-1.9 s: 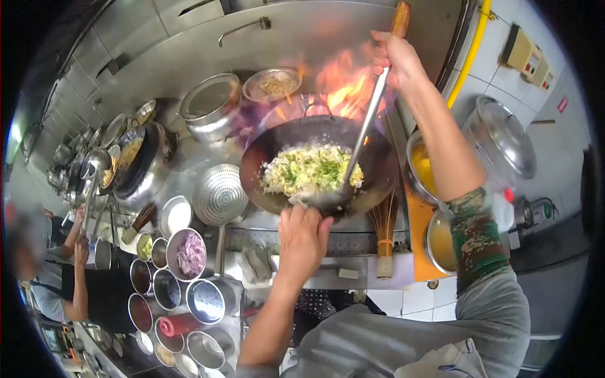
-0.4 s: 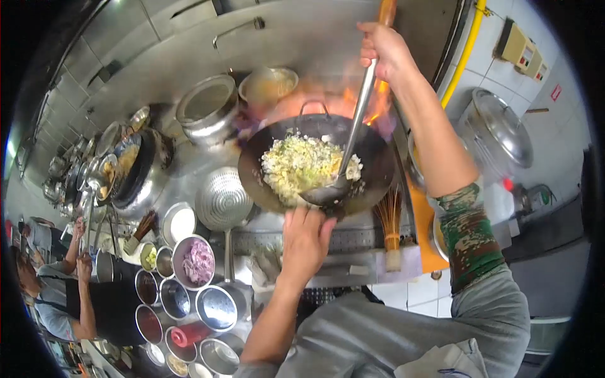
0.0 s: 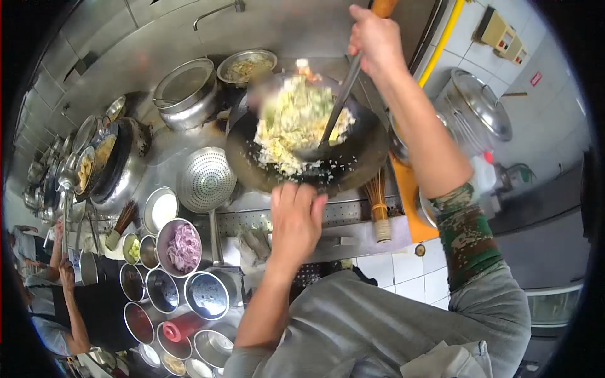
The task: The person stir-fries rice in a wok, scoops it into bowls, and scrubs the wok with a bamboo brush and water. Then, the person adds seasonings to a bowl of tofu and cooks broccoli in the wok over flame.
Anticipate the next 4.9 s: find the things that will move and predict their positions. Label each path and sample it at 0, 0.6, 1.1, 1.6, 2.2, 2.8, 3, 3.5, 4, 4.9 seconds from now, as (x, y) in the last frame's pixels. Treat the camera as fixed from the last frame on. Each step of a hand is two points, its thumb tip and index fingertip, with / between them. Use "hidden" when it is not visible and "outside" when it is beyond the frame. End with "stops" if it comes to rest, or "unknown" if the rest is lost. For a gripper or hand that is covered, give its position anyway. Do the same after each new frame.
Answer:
black wok with fried rice: (306, 146) (298, 121) (296, 123) (296, 123) (296, 123) (296, 123) (296, 123) (296, 123) (296, 123) (302, 155)
steel ladle with wooden handle: (346, 89) (337, 79) (304, 61) (306, 61) (358, 57) (408, 96) (404, 94) (319, 85) (318, 93) (361, 80)
red squeeze bottle: (182, 326) (182, 326) (182, 326) (181, 324) (176, 280) (224, 144) (241, 139) (156, 264) (177, 326) (179, 326)
left hand: (324, 202)/(315, 196) (311, 184)/(302, 172) (187, 336)/(176, 359) (181, 314)/(166, 327) (188, 287)/(146, 255) (257, 135)/(242, 122) (276, 138)/(258, 119) (164, 247)/(141, 237) (173, 317)/(158, 333) (329, 242)/(319, 235)
right hand: (352, 7)/(362, 23) (348, 24)/(357, 43) (290, 2)/(311, 21) (276, 11)/(292, 22) (375, 14)/(382, 31) (425, 55)/(431, 78) (420, 54)/(426, 79) (338, 31)/(332, 38) (320, 54)/(327, 64) (380, 10)/(392, 28)

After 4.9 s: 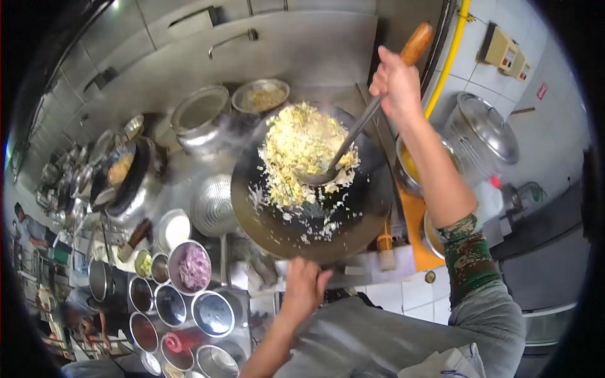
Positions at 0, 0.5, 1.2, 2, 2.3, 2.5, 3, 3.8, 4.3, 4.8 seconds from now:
black wok with fried rice: (312, 187) (305, 159) (309, 173) (308, 167) (307, 157) (305, 157) (312, 164) (308, 157) (309, 169) (315, 173)
steel ladle with wooden handle: (363, 121) (360, 114) (346, 104) (351, 112) (338, 117) (338, 101) (344, 112) (350, 116) (336, 107) (344, 117)
left hand: (331, 272)/(322, 266) (316, 226)/(307, 223) (329, 223)/(320, 222) (317, 233)/(311, 229) (315, 213)/(309, 207) (314, 212)/(307, 202) (320, 245)/(314, 243) (313, 214)/(308, 208) (322, 226)/(314, 224) (326, 228)/(318, 225)
right hand: (380, 48)/(392, 67) (362, 38)/(378, 62) (337, 31)/(354, 40) (348, 41)/(362, 62) (343, 71)/(353, 86) (345, 51)/(358, 70) (344, 50)/(352, 62) (362, 67)/(372, 88) (334, 35)/(351, 48) (342, 49)/(348, 63)

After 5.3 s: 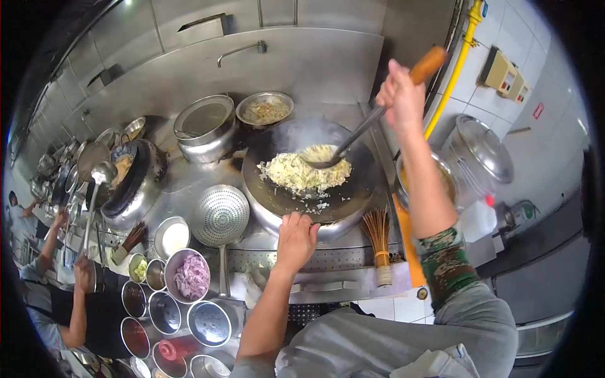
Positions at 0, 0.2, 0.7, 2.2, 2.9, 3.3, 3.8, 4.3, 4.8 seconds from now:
black wok with fried rice: (309, 171) (313, 169) (320, 185) (316, 164) (316, 190) (315, 180) (311, 165) (319, 164) (315, 180)
steel ladle with wooden handle: (371, 119) (351, 123) (354, 132) (356, 191) (385, 210) (377, 203) (371, 198) (358, 178) (375, 185)
left hand: (317, 229)/(311, 226) (318, 233)/(312, 226) (333, 236)/(324, 232) (320, 230)/(312, 216) (330, 253)/(325, 253) (321, 254)/(316, 250) (315, 224)/(309, 222) (317, 223)/(311, 213) (330, 260)/(327, 258)
right hand: (385, 65)/(391, 82) (352, 71)/(363, 89) (347, 69)/(354, 80) (390, 230)/(384, 207) (433, 235)/(419, 213) (422, 236)/(410, 218) (408, 224)/(398, 207) (393, 199)/(379, 184) (422, 207)/(409, 192)

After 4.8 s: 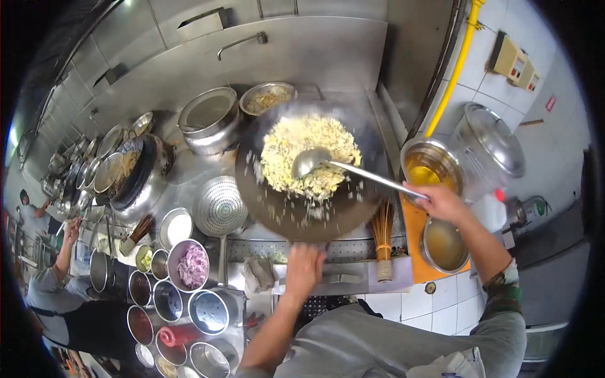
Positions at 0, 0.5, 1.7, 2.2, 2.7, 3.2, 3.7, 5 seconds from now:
black wok with fried rice: (310, 172) (305, 184) (315, 161) (309, 174) (307, 157) (310, 166) (306, 184) (315, 178)
steel ladle with wooden handle: (374, 177) (380, 187) (378, 173) (381, 179) (381, 156) (390, 165) (392, 199) (393, 197)
left hand: (325, 254)/(321, 252) (318, 259)/(312, 257) (325, 240)/(320, 239) (314, 256)/(308, 254) (310, 219)/(306, 213) (317, 231)/(311, 226) (315, 245)/(310, 245) (331, 226)/(327, 224)
right hand: (423, 201)/(410, 184) (427, 213)/(415, 195) (424, 200)/(411, 182) (428, 209)/(419, 191) (417, 177)/(401, 159) (442, 179)/(427, 163) (446, 223)/(433, 206) (450, 218)/(435, 201)

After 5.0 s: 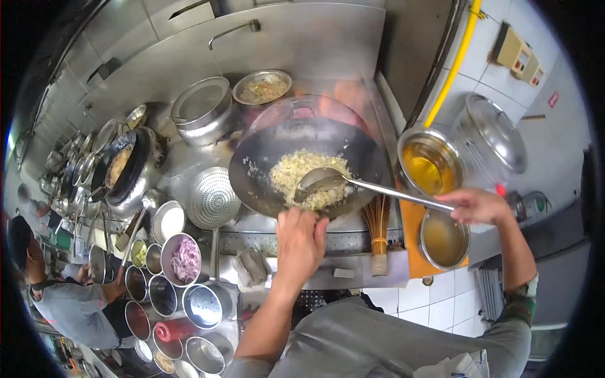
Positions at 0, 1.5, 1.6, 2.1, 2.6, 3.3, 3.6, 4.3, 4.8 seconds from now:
black wok with fried rice: (305, 170) (305, 164) (304, 154) (298, 149) (298, 149) (299, 148) (305, 169) (303, 165) (305, 151)
steel ladle with wooden handle: (389, 191) (386, 185) (381, 175) (361, 179) (358, 170) (371, 175) (395, 202) (373, 183) (353, 170)
crumpled gray cloth: (251, 266) (251, 266) (251, 266) (251, 266) (252, 266) (295, 214) (305, 245) (304, 251) (303, 217)
left hand: (323, 222)/(318, 219) (317, 220)/(313, 220) (312, 223)/(308, 224) (308, 216)/(303, 205) (252, 265)/(244, 265) (287, 188)/(298, 192) (301, 225)/(312, 222) (304, 243)/(311, 235) (299, 200)/(306, 197)
right hand: (449, 215)/(434, 195) (444, 212)/(429, 195) (422, 198)/(410, 177) (384, 197)/(376, 189) (376, 191)/(370, 171) (420, 213)/(408, 186) (452, 230)/(434, 210) (410, 216)/(399, 193) (379, 197)/(369, 175)

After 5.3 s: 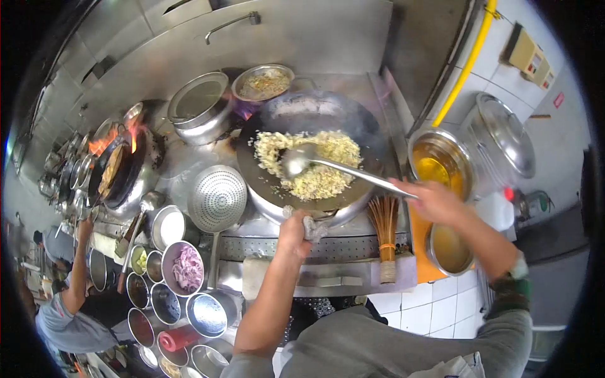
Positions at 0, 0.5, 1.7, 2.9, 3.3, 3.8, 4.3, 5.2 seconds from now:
black wok with fried rice: (311, 153) (306, 160) (310, 154) (313, 176) (311, 157) (300, 230) (242, 327) (270, 289)
steel ladle with wooden handle: (365, 175) (398, 191) (364, 177) (401, 194) (411, 179) (382, 233) (355, 323) (304, 224)
crumpled gray cloth: (311, 226) (316, 230) (307, 224) (305, 259) (309, 266) (299, 308) (274, 370) (336, 314)
left hand: (307, 210)/(315, 209) (313, 217)/(322, 213) (303, 207)/(311, 206) (295, 240)/(305, 237) (318, 261)/(310, 241) (294, 295)/(300, 284) (266, 363)/(270, 347) (324, 315)/(312, 307)
right hand: (415, 200)/(396, 182) (459, 221)/(443, 199) (382, 212)/(378, 193) (445, 243)/(437, 215) (428, 224)/(425, 203) (404, 277)/(396, 269) (398, 337)/(372, 338) (358, 211)/(345, 223)

